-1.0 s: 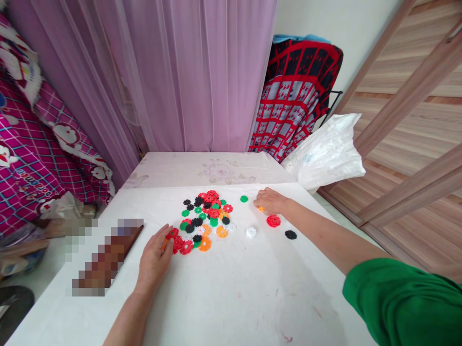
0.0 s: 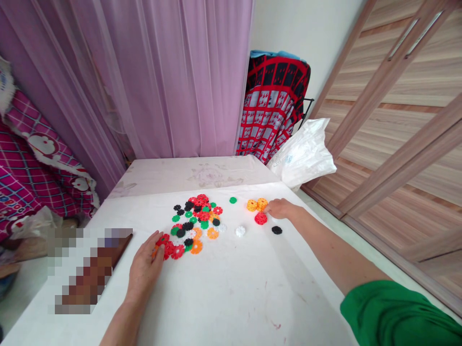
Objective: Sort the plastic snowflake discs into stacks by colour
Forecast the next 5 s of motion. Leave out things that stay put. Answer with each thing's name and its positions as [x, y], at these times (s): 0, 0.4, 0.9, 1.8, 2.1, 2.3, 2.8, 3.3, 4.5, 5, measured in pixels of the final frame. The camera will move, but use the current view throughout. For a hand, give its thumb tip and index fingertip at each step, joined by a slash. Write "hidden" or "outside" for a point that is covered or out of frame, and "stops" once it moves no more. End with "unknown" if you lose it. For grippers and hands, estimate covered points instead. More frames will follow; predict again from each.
red snowflake disc: [261, 218] [261, 218] [261, 217] [254, 215] [253, 206] [262, 215] [261, 219] stops
white snowflake disc: hidden hidden hidden hidden hidden hidden hidden hidden [227, 219] [257, 226]
right hand: [270, 214]/[263, 216] [270, 213]/[263, 215] [264, 223]/[259, 216] [252, 217]/[256, 217] [258, 207]/[258, 211] [267, 212]/[266, 218] [273, 222]/[264, 213] [264, 221]/[261, 218] [230, 220]/[229, 217] [221, 223]/[219, 219]

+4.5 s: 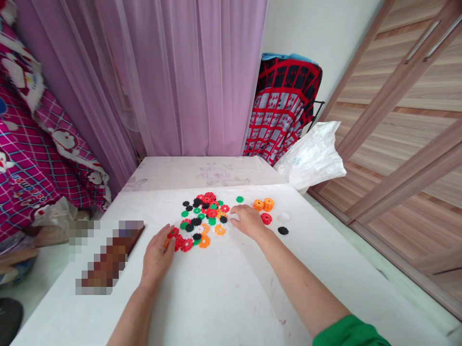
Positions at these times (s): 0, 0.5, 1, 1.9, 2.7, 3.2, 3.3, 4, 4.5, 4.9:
black snowflake disc: [223, 219] [226, 218] [286, 227] [283, 231] stops
white snowflake disc: [233, 217] [263, 225] [295, 234] [286, 215] [279, 217] [277, 218] [277, 217] [278, 214] hidden hidden
right hand: [237, 218]/[235, 215] [227, 221]/[225, 217] [287, 229]/[285, 226] [284, 221]/[289, 209] [279, 222]/[275, 217] [279, 222]/[274, 217] [278, 222]/[273, 217] [279, 218]/[274, 212] [264, 221]/[260, 218] [265, 220]/[264, 221]

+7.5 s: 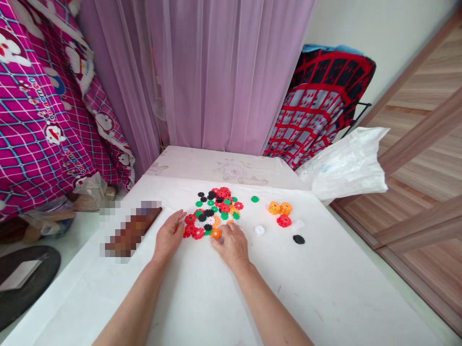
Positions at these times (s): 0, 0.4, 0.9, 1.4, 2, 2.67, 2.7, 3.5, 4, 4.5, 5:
orange snowflake disc: [216, 234] [217, 235] [232, 225] [248, 212] stops
orange snowflake disc: [232, 224] [232, 224] [232, 224] [232, 224] [232, 224] [232, 224] [232, 224] [232, 224] [231, 225] [242, 216] [251, 209]
right hand: [213, 238]/[218, 232] [214, 239]/[218, 233] [237, 224]/[233, 220] [253, 210]/[251, 211] [284, 211]/[267, 204] [288, 211]/[279, 202] [288, 211]/[279, 203] [264, 211]/[256, 208] [230, 229]/[228, 225] [234, 221]/[231, 224] [252, 207]/[250, 211]

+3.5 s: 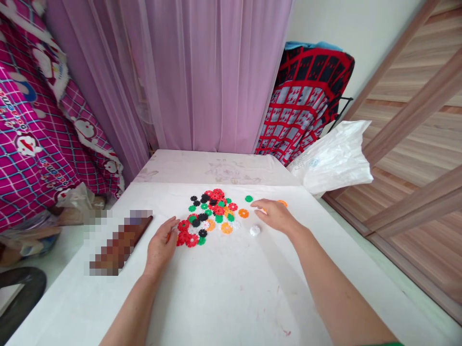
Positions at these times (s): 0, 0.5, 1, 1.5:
orange snowflake disc: [227, 228] [225, 229] [236, 218] [245, 209]
right hand: [257, 211]/[250, 208] [225, 233]/[223, 228] [228, 224]/[226, 227] [246, 207]/[244, 211]

